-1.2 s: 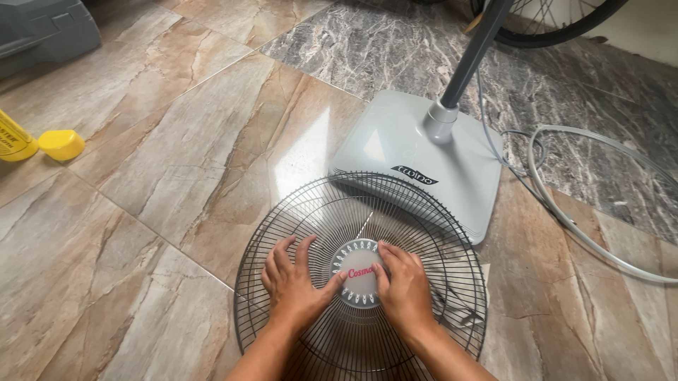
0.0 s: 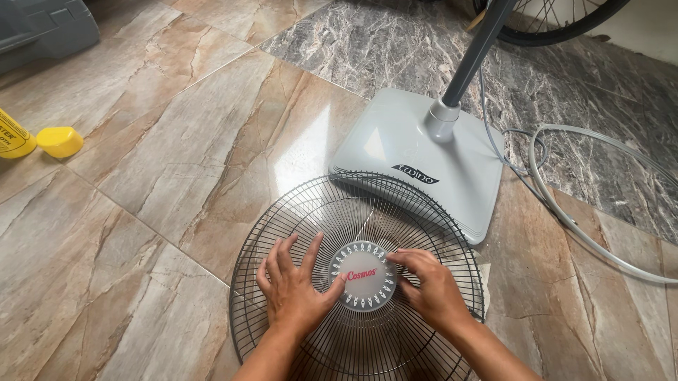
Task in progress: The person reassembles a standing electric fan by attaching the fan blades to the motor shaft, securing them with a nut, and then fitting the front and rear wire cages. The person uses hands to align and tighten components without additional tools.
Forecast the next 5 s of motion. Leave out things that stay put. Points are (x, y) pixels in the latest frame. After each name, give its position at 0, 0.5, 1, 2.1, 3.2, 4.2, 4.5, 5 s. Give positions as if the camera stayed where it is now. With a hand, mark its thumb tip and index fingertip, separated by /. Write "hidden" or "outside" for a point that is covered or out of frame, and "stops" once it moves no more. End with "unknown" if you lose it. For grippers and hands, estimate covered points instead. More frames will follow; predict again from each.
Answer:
black wire fan cage: (357, 288) (357, 289) (352, 288) (336, 293) (277, 270) (284, 269) (287, 264) (274, 258)
round grey Cosmos logo cap: (362, 275) (360, 278) (360, 273) (341, 280) (279, 251) (288, 243) (291, 234) (275, 229)
left hand: (342, 282)/(318, 234) (349, 281)/(317, 233) (366, 293)/(358, 243) (359, 314)/(337, 248) (280, 289)/(271, 216) (307, 263)/(256, 225) (299, 245)/(257, 214) (282, 243)/(251, 207)
right hand: (398, 281)/(390, 255) (390, 285)/(388, 264) (385, 278)/(385, 257) (365, 287)/(368, 268) (307, 260)/(310, 245) (315, 250)/(320, 237) (315, 248)/(320, 232) (299, 237)/(305, 227)

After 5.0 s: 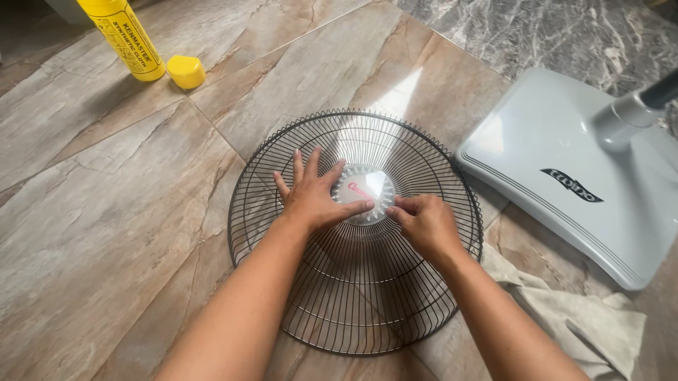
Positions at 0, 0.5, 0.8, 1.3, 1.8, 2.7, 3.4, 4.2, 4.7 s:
black wire fan cage: (356, 225) (346, 210) (344, 210) (342, 205) (342, 204) (346, 206) (340, 205) (343, 197) (339, 199)
round grey Cosmos logo cap: (363, 195) (352, 179) (350, 181) (347, 178) (347, 178) (349, 180) (346, 182) (351, 175) (348, 177)
left hand: (371, 213)/(341, 164) (353, 199)/(332, 150) (349, 196)/(332, 152) (351, 219)/(333, 150) (350, 218)/(332, 151) (351, 217)/(334, 150) (348, 220)/(332, 154) (359, 213)/(334, 154) (354, 216)/(332, 156)
right hand: (389, 210)/(395, 200) (380, 195)/(379, 193) (378, 194)/(379, 194) (374, 193)/(376, 191) (374, 193)/(376, 193) (372, 196)/(382, 196) (369, 199)/(380, 196) (385, 177)/(393, 172) (381, 179)/(389, 172)

